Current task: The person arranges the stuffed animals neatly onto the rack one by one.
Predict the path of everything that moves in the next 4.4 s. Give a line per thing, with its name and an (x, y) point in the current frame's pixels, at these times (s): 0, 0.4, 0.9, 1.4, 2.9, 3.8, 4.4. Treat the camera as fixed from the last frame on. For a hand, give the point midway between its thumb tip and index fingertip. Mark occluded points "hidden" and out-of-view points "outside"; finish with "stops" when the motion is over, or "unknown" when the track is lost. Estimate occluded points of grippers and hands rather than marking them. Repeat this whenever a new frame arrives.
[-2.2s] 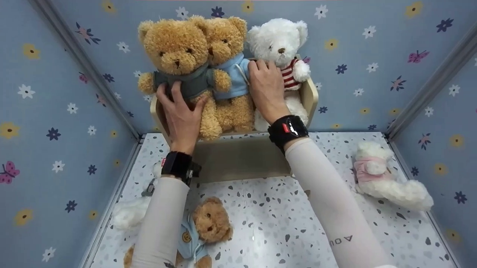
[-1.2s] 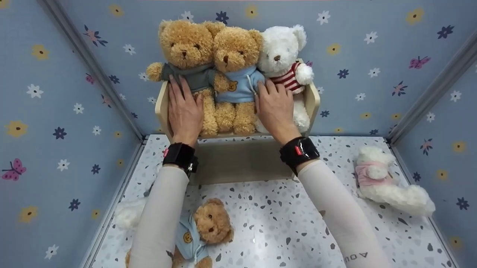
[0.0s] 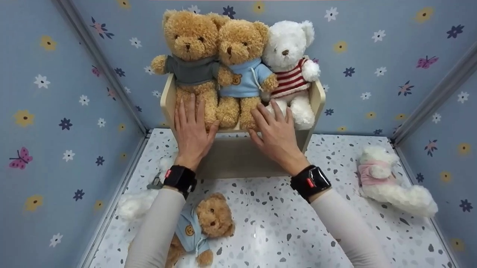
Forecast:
small brown teddy bear in blue shirt: (192, 231) (192, 231) (192, 231) (192, 230) (220, 217) (251, 205) (262, 204)
left hand: (205, 106) (205, 135) (210, 173) (206, 198) (218, 191) (241, 179) (250, 181)
right hand: (246, 116) (253, 128) (264, 148) (277, 164) (278, 179) (259, 193) (267, 192)

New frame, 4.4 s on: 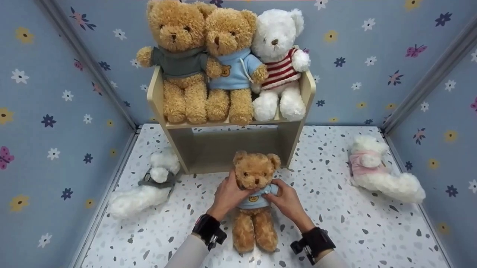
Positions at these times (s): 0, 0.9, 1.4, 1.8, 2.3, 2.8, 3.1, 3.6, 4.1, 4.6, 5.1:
small brown teddy bear in blue shirt: (254, 197) (258, 183) (258, 181) (258, 167) (259, 153) (262, 147) (262, 145) (264, 139) (261, 140) (260, 140) (264, 139)
left hand: (243, 174) (244, 185) (245, 178) (243, 166) (244, 151) (244, 146) (244, 151) (267, 152) (257, 161) (251, 158) (256, 148)
right hand: (260, 185) (270, 173) (272, 167) (267, 175) (268, 176) (270, 171) (270, 171) (273, 159) (272, 164) (271, 164) (274, 159)

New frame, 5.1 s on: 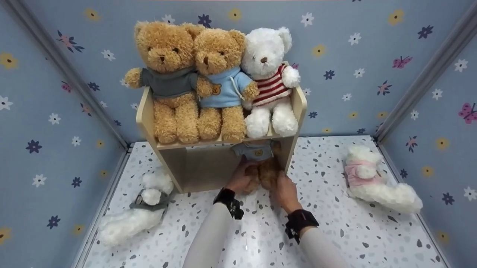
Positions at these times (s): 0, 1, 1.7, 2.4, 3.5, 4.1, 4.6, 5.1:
white teddy bear in pink shirt: (364, 176) (364, 176) (364, 176) (365, 178) (368, 180) (366, 179) (349, 177) (327, 187)
left hand: (251, 163) (242, 167) (224, 176) (217, 184) (216, 192) (218, 192) (227, 190) (240, 192)
right hand: (270, 174) (286, 174) (333, 164) (365, 172) (366, 187) (361, 189) (343, 186) (320, 192)

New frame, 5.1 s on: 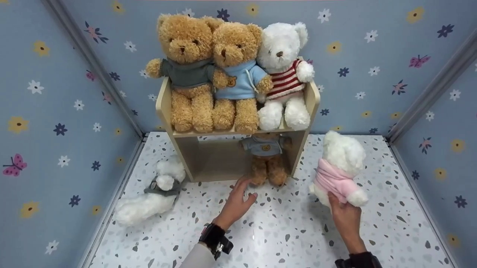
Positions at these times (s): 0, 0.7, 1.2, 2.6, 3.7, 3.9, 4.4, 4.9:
white teddy bear in pink shirt: (336, 182) (301, 197) (283, 197) (273, 198) (255, 192) (250, 190) (233, 173) (229, 162)
left hand: (249, 183) (272, 189) (272, 191) (250, 190) (246, 192) (239, 188) (223, 173) (219, 161)
right hand: (328, 187) (295, 201) (284, 199) (275, 193) (259, 191) (260, 189) (278, 185) (286, 187)

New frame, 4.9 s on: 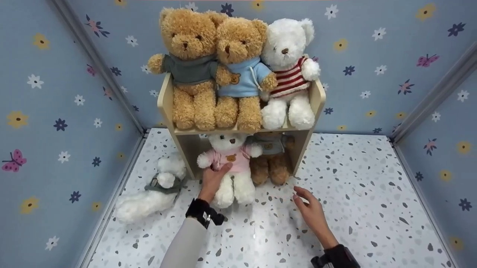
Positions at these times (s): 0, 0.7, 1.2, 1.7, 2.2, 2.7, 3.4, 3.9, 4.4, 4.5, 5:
white teddy bear in pink shirt: (230, 160) (230, 153) (232, 149) (238, 144) stops
left hand: (220, 159) (220, 151) (223, 146) (227, 139) (227, 149) (233, 165) (192, 171) (149, 164) (150, 175) (152, 177) (154, 180)
right hand: (288, 187) (287, 191) (284, 196) (285, 195) (285, 196) (287, 197) (290, 197) stops

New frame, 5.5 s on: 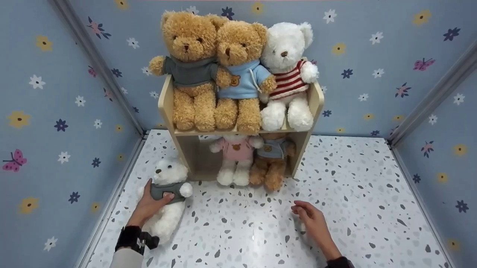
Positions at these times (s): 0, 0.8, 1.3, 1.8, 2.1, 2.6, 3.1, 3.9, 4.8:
white teddy bear in green shirt: (167, 192) (178, 198) (203, 194) (227, 193) (237, 199) (232, 197) (223, 191) (201, 187) (208, 177)
left hand: (156, 183) (165, 188) (192, 184) (216, 182) (222, 187) (213, 189) (215, 189) (191, 189) (197, 180)
right hand: (290, 200) (288, 196) (271, 193) (248, 185) (246, 184) (247, 182) (238, 175) (231, 172) unknown

